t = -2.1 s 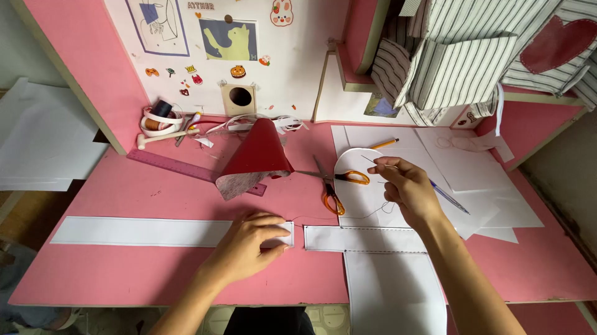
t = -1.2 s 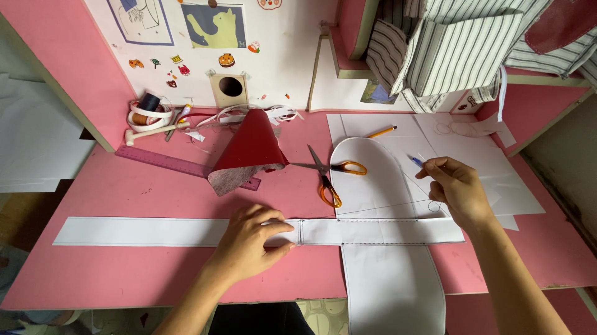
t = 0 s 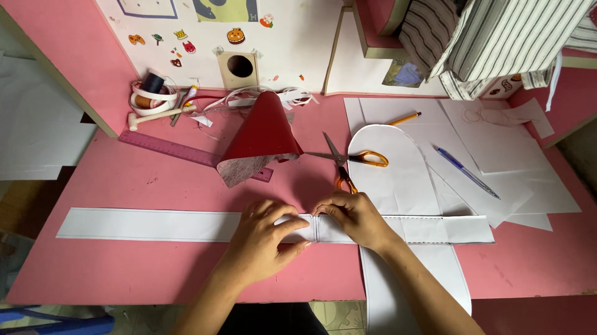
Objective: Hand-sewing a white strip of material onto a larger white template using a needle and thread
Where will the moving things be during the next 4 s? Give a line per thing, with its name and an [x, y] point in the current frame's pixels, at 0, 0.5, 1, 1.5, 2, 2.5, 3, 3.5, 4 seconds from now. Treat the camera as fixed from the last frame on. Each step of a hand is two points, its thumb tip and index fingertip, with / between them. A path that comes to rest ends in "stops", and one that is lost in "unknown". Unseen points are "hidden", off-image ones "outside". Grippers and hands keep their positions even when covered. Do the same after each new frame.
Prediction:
long white strip with red backing: [188, 226] [189, 225] [196, 210] [202, 200] [200, 199] [198, 202] [206, 189] [202, 201] [192, 213]
sewing needle with thread: [314, 213] [313, 214] [311, 214] [310, 206] [309, 213] [313, 213] [304, 220] [310, 220] [315, 207]
left hand: [306, 242]/[305, 226] [306, 241]/[305, 224] [297, 225]/[300, 221] [291, 214]/[300, 209] [288, 217]/[312, 202] [296, 217]/[303, 223] [299, 222]/[301, 225] [309, 226]/[308, 228] [318, 207]/[312, 211]
right hand: [321, 207]/[313, 212] [320, 208]/[312, 211] [312, 208]/[310, 212] [312, 218]/[302, 209] [337, 193]/[324, 179] [328, 237]/[320, 227] [321, 244]/[321, 240] [303, 267]/[279, 239] [296, 265]/[300, 250]

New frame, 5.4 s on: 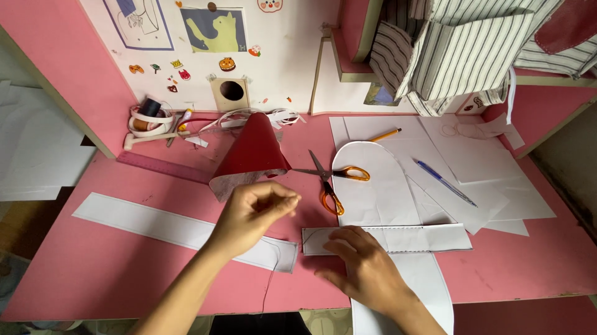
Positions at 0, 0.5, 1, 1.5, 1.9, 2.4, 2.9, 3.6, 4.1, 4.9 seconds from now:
long white strip with red backing: [187, 231] [187, 231] [187, 231] [187, 231] [187, 231] [187, 231] [187, 231] [187, 231] [187, 231] [207, 209]
sewing needle with thread: [298, 196] [274, 201] [319, 213] [322, 211] [320, 217] [313, 223] [296, 233] [322, 227] [324, 232] [467, 196]
left hand: [296, 203]/[298, 202] [266, 210]/[278, 203] [313, 218]/[315, 218] [318, 214]/[319, 215] [312, 220]/[315, 222] [307, 231]/[309, 223] [288, 235]/[288, 240] [313, 227]/[314, 229] [326, 247]/[305, 186] [317, 246]/[298, 201]
right hand: [315, 272]/[326, 250] [327, 234]/[314, 217] [340, 217]/[325, 206] [339, 217]/[326, 208] [324, 244]/[333, 247] [315, 250]/[315, 224] [322, 243]/[316, 230] [326, 238]/[321, 229] [323, 232]/[321, 230] [472, 196]/[472, 202]

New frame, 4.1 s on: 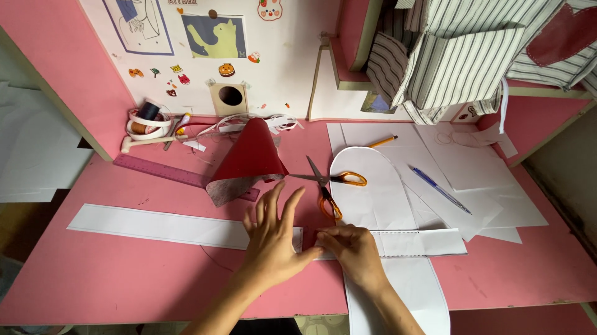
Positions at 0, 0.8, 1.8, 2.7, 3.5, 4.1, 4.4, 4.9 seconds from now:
long white strip with red backing: [188, 229] [203, 211] [189, 228] [183, 239] [183, 239] [184, 238] [186, 229] [199, 227]
sewing needle with thread: [320, 235] [461, 202] [429, 208] [308, 230] [308, 230] [308, 230] [305, 231] [308, 227]
left hand: [322, 251]/[301, 190] [312, 249]/[295, 204] [308, 252]/[307, 228] [312, 260]/[298, 236] [312, 260]/[301, 237] [306, 251]/[296, 239] [294, 239]/[290, 246] [296, 233]/[297, 238]
right hand: [319, 236]/[316, 234] [465, 202]/[465, 208] [441, 215]/[425, 199] [317, 226]/[310, 227] [317, 232]/[312, 227] [321, 238]/[329, 246] [314, 234]/[315, 237] [320, 230]/[320, 238]

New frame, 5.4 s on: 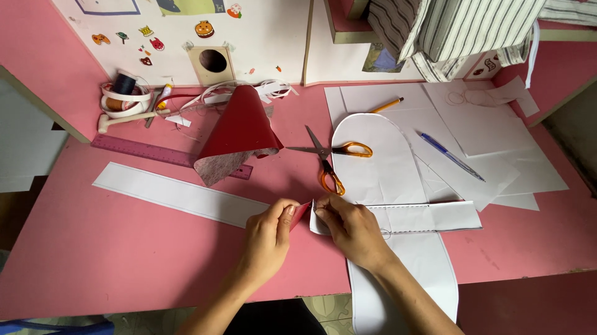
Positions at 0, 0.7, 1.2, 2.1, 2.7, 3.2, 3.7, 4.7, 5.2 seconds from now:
long white strip with red backing: [203, 201] [205, 201] [204, 203] [203, 203] [196, 208] [188, 215] [172, 237] [153, 261] [153, 261]
sewing needle with thread: [313, 205] [313, 205] [312, 206] [311, 212] [307, 212] [309, 216] [305, 216] [276, 211] [243, 172]
left hand: [289, 209]/[296, 210] [292, 212]/[299, 209] [302, 218]/[303, 211] [302, 221]/[304, 218] [301, 216]/[304, 211] [301, 218]/[304, 220] [296, 220]/[300, 221] [265, 213]/[268, 217] [256, 171]/[251, 179]
right hand: [321, 210]/[319, 212] [320, 211]/[318, 212] [320, 211]/[317, 212] [317, 215]/[315, 216] [315, 214]/[312, 217] [311, 217]/[309, 219] [315, 220]/[313, 220] [310, 226]/[300, 231] [300, 238]/[291, 231]

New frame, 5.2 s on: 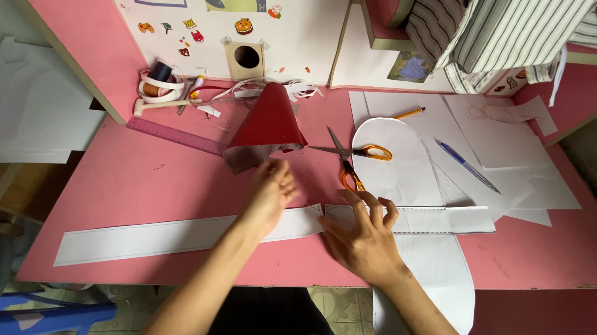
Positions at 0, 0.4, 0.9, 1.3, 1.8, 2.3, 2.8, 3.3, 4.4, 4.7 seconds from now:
long white strip with red backing: [191, 235] [191, 235] [191, 236] [194, 225] [202, 207] [197, 220] stops
sewing needle with thread: [276, 163] [198, 155] [318, 210] [314, 208] [310, 210] [304, 207] [304, 196] [303, 193] [300, 204] [320, 207]
left hand: [288, 163]/[283, 170] [199, 160]/[200, 160] [314, 209]/[311, 214] [309, 208]/[307, 211] [298, 214]/[297, 219] [298, 209]/[295, 214] [290, 203]/[296, 206] [294, 203]/[296, 200] [296, 211]/[306, 199] [308, 206]/[309, 215]
right hand: [329, 228]/[321, 221] [322, 235]/[322, 217] [318, 242]/[320, 228] [319, 246]/[319, 230] [323, 240]/[323, 224] [325, 231]/[325, 223] [324, 233]/[325, 225] [326, 233]/[322, 223] [325, 239]/[330, 209] [326, 238]/[333, 207]

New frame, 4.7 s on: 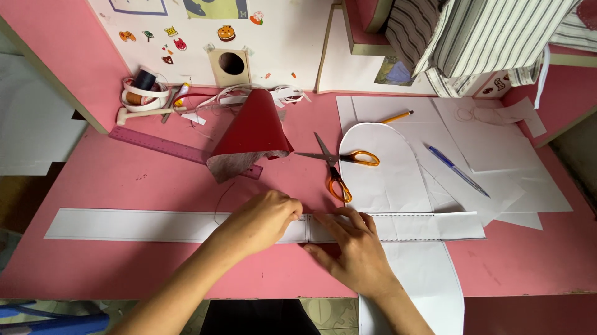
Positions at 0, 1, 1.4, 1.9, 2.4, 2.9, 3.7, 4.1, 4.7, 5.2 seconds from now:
long white strip with red backing: [179, 227] [182, 223] [181, 220] [182, 218] [181, 216] [179, 219] [195, 214] stops
sewing needle with thread: [302, 215] [321, 219] [320, 216] [322, 214] [301, 212] [302, 211] [313, 206] stops
left hand: [289, 214]/[290, 224] [291, 218]/[294, 231] [289, 217]/[293, 228] [293, 216]/[297, 230] [296, 215]/[301, 209] [289, 214]/[295, 216] [306, 203]/[305, 208] [309, 204]/[309, 209] [313, 206]/[314, 204] [313, 206]/[313, 205]
right hand: [306, 248]/[314, 215] [307, 240]/[315, 238] [304, 241]/[309, 243] [307, 236]/[308, 239] [302, 232]/[306, 234] [300, 237]/[314, 226] [338, 215]/[327, 213] [339, 216]/[327, 218] [336, 214]/[329, 223] [337, 220]/[332, 230]

